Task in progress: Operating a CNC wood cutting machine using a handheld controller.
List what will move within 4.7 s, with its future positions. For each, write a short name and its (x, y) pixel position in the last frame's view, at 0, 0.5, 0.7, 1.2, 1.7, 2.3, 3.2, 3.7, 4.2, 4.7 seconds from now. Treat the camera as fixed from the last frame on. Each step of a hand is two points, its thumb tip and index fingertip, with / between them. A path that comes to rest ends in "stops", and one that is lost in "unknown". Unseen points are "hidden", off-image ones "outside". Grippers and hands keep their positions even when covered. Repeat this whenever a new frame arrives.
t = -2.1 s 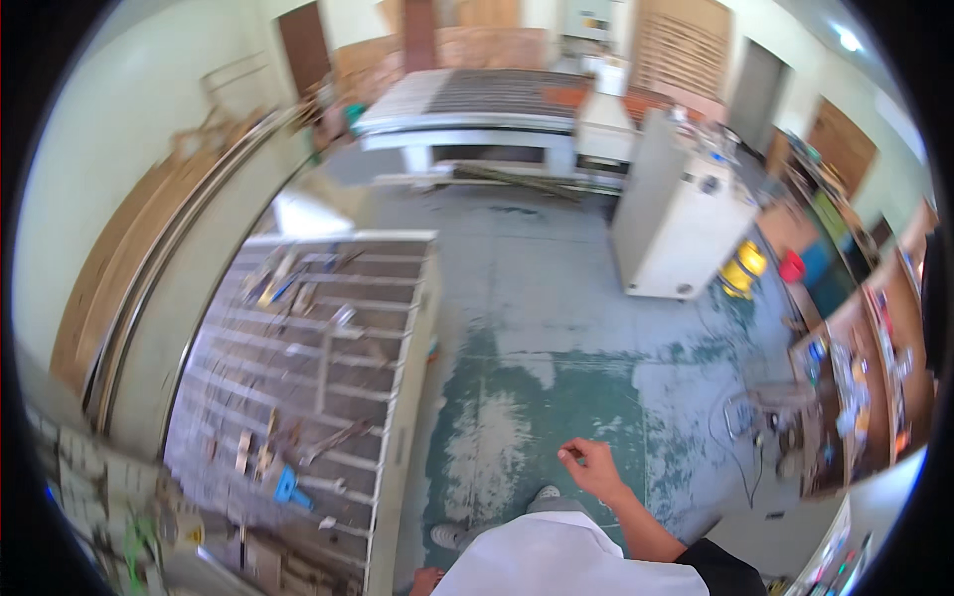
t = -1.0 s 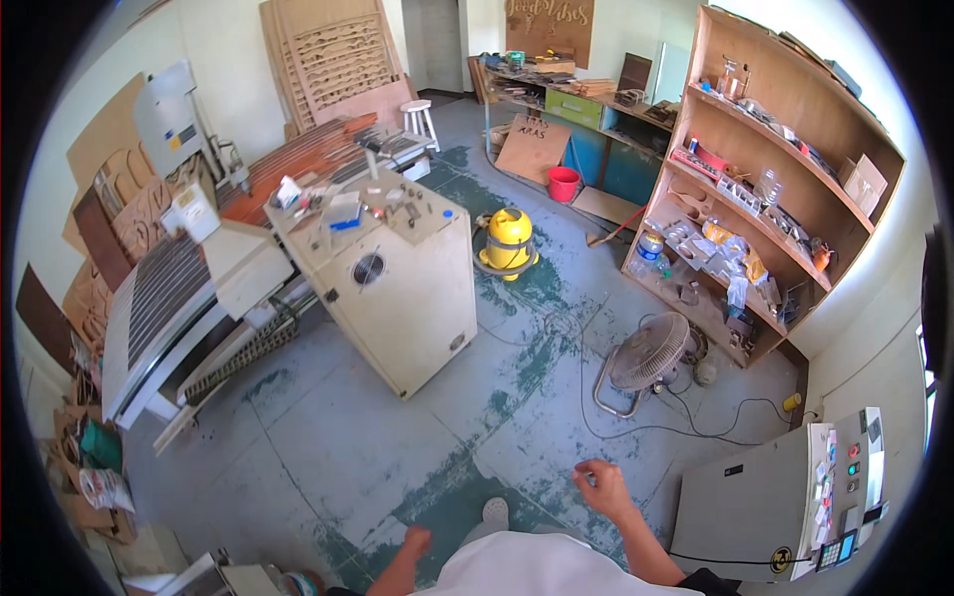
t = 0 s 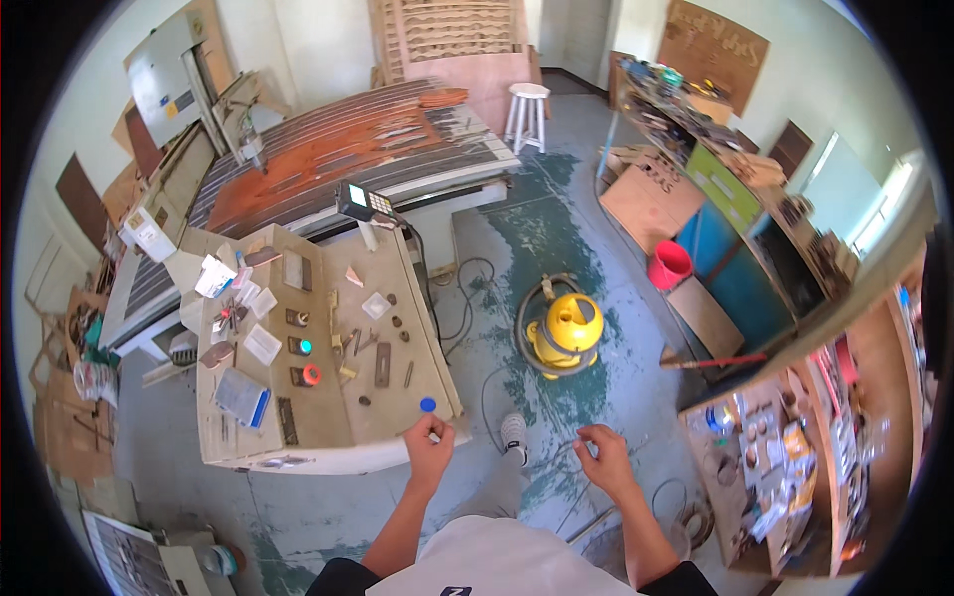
left hand: (449, 425)/(440, 433) (427, 290)/(424, 288) (408, 275)/(377, 265) (382, 239)/(337, 248) stops
right hand: (578, 445)/(581, 437) (517, 285)/(515, 275) (458, 249)/(450, 235) (395, 246)/(375, 239) stops

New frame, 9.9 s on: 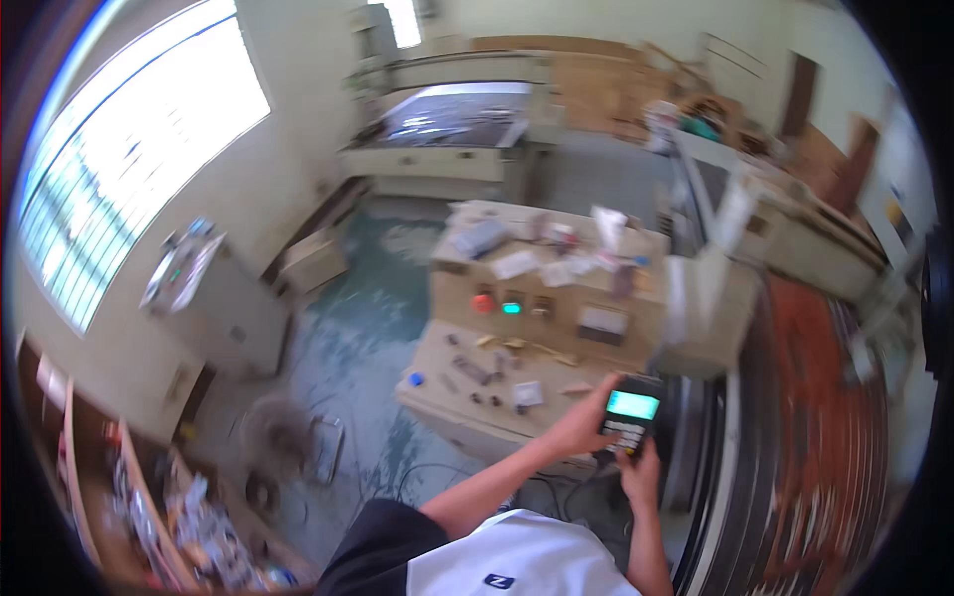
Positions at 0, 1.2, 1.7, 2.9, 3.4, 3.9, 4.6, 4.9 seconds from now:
black handheld CNC controller with keypad: (629, 416) (645, 403) (659, 402) hidden hidden hidden (628, 413) (628, 413)
left hand: (619, 435)/(616, 373) (620, 433)/(625, 361) (466, 452)/(465, 442) (307, 350)/(309, 351) (304, 299)/(307, 300) (328, 285)/(333, 285) (350, 353)/(355, 351) (358, 377)/(361, 375)
right hand: (617, 451)/(632, 434) (630, 444)/(648, 424) (646, 441)/(657, 423) (382, 298)/(385, 308) (383, 277)/(386, 280) (350, 331)/(359, 332) (319, 448)/(328, 455) (326, 487)/(335, 495)

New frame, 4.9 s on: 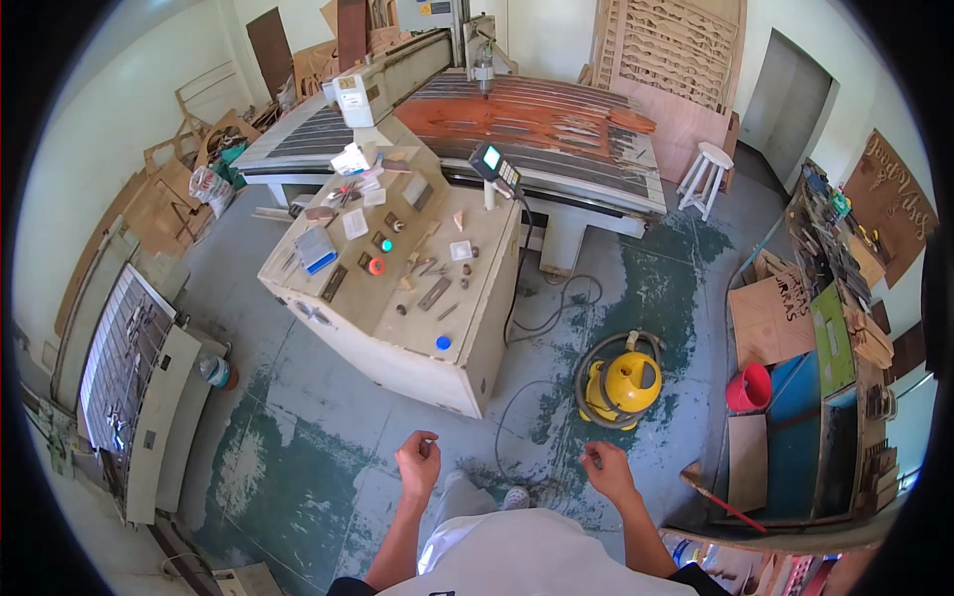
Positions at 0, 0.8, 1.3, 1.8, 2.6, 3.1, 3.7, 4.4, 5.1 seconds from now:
left hand: (435, 446)/(433, 442) (494, 235)/(479, 217) (498, 198)/(461, 178) (493, 205)/(456, 187) stops
right hand: (583, 457)/(587, 448) (559, 254)/(559, 242) (510, 204)/(501, 187) (508, 215)/(492, 204) stops

